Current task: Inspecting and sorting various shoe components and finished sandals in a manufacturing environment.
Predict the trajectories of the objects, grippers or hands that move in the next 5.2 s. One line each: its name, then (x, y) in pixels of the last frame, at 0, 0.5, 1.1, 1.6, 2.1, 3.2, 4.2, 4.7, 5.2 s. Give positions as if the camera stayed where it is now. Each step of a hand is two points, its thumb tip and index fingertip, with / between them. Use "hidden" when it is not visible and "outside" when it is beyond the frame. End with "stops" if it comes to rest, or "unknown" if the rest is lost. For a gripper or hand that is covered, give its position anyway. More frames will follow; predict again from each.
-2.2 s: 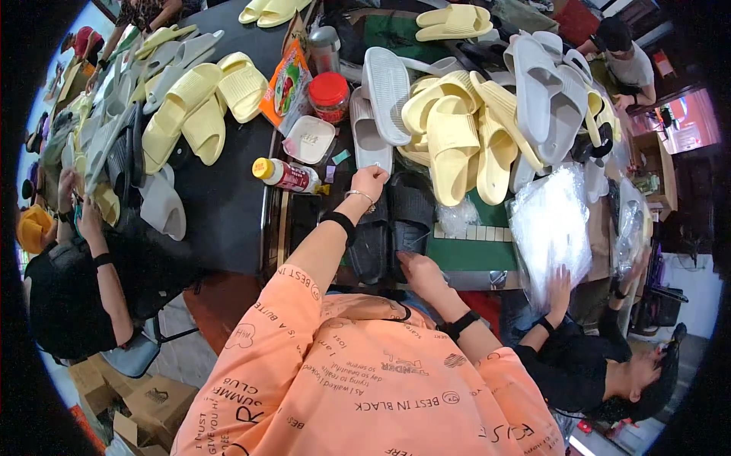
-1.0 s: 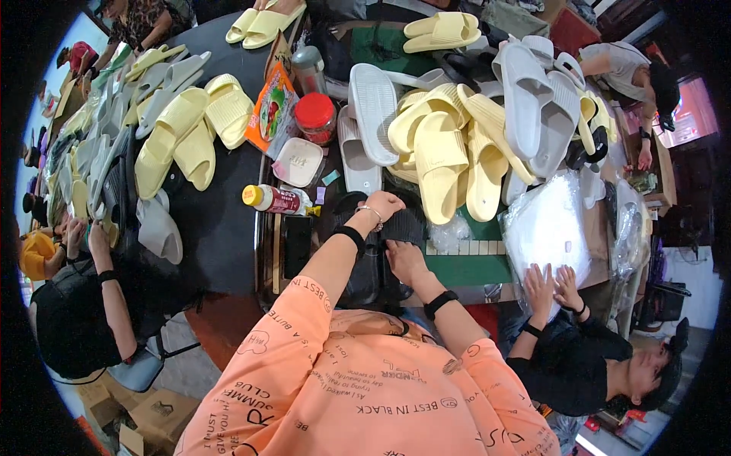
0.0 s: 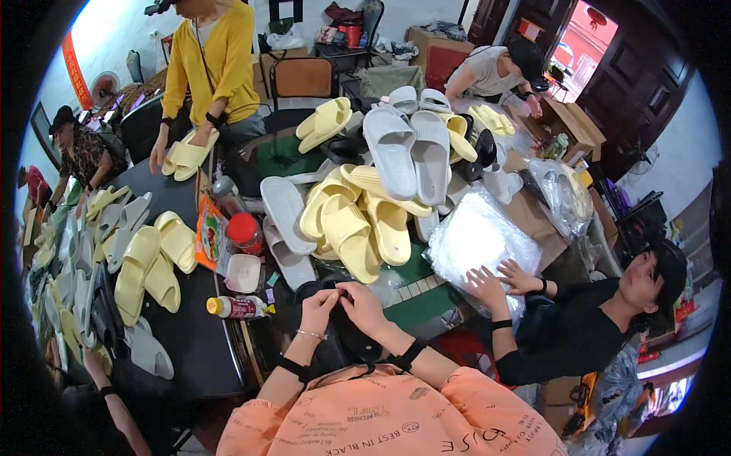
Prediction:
left hand: (333, 296)/(337, 293) (335, 299)/(339, 294) (321, 302)/(327, 297) (327, 303)/(334, 300) (329, 306)/(335, 301) (347, 302)/(350, 302) (327, 295)/(329, 295) stops
right hand: (343, 299)/(342, 288) (349, 297)/(347, 292) (340, 308)/(339, 305) (340, 308)/(341, 306) (338, 309)/(340, 308) (357, 305)/(357, 305) (326, 294)/(330, 298) (324, 293)/(328, 294) (340, 305)/(346, 302)

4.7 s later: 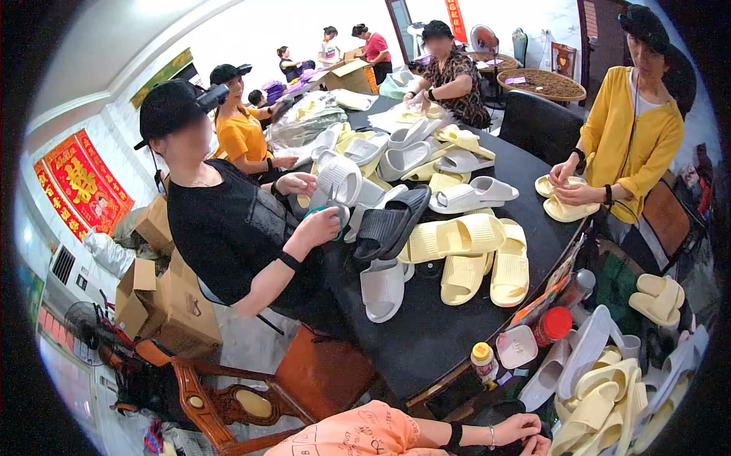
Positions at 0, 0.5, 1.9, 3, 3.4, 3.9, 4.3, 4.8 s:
black slide sandal: (503, 417) (503, 417) (623, 436) (638, 421) (623, 432) (615, 423) (619, 439) (619, 439)
left hand: (539, 431)/(536, 433) (537, 436)/(533, 437) (507, 418)/(520, 414) (426, 298)/(429, 293) (422, 265)/(423, 268) (428, 252)/(429, 252) (336, 137)/(314, 131) (440, 265)/(444, 270)
right hand: (537, 437)/(535, 439) outside unknown

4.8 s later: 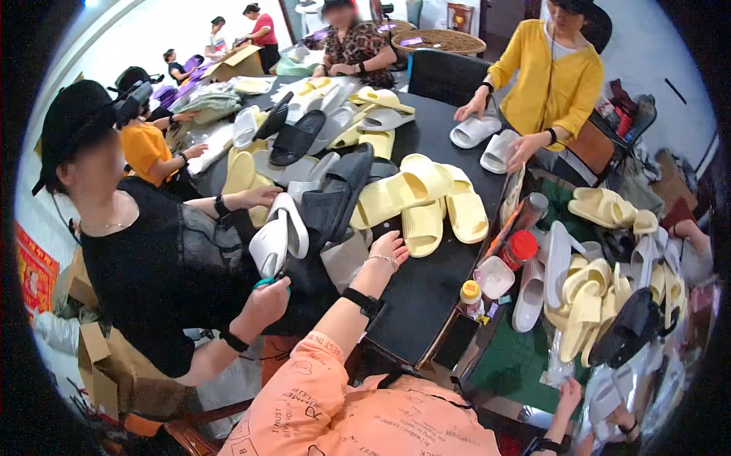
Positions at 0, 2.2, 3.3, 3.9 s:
pale yellow slide sandal: (425, 180) (522, 376) (502, 364) (503, 365)
pale yellow slide sandal: (388, 198) (608, 393) (526, 373) (528, 374)
left hand: (396, 226)/(399, 230) (512, 339)/(508, 344) (491, 375)/(492, 354) (490, 375)/(493, 354)
right hand: (567, 387)/(570, 381) (605, 405)/(606, 396) (503, 375)/(518, 357) (559, 371)/(555, 371)

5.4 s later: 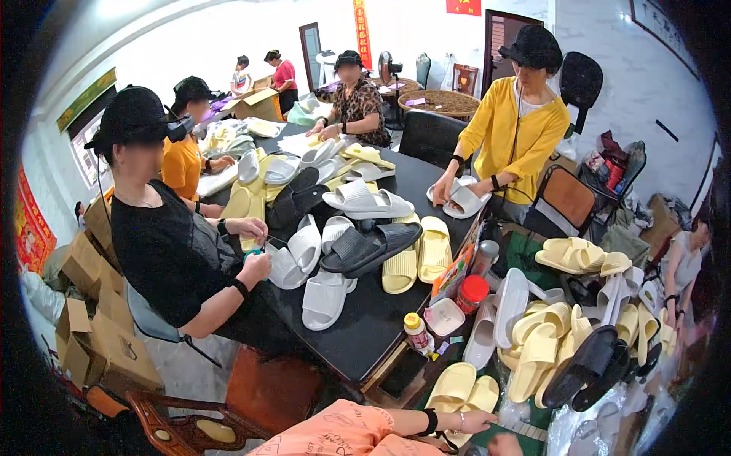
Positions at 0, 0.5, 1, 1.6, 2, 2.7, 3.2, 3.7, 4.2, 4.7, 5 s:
left hand: (486, 425)/(496, 418) (469, 400)/(467, 405) (450, 388)/(451, 387) (451, 377)/(454, 372) (454, 378)/(451, 379) (457, 371)/(459, 371) (470, 360)/(478, 354) (480, 382)/(476, 382) (483, 377)/(482, 378) (495, 383)/(493, 384) (480, 351)/(485, 355)
right hand: (492, 447)/(496, 442) (470, 401)/(473, 399) (472, 388)/(467, 392) (441, 404)/(439, 404) (439, 396)/(439, 392) (451, 439)/(446, 438) (455, 442)/(453, 438) (462, 418)/(462, 411) (459, 418)/(460, 409) (492, 389)/(491, 389) (489, 381)/(489, 381)

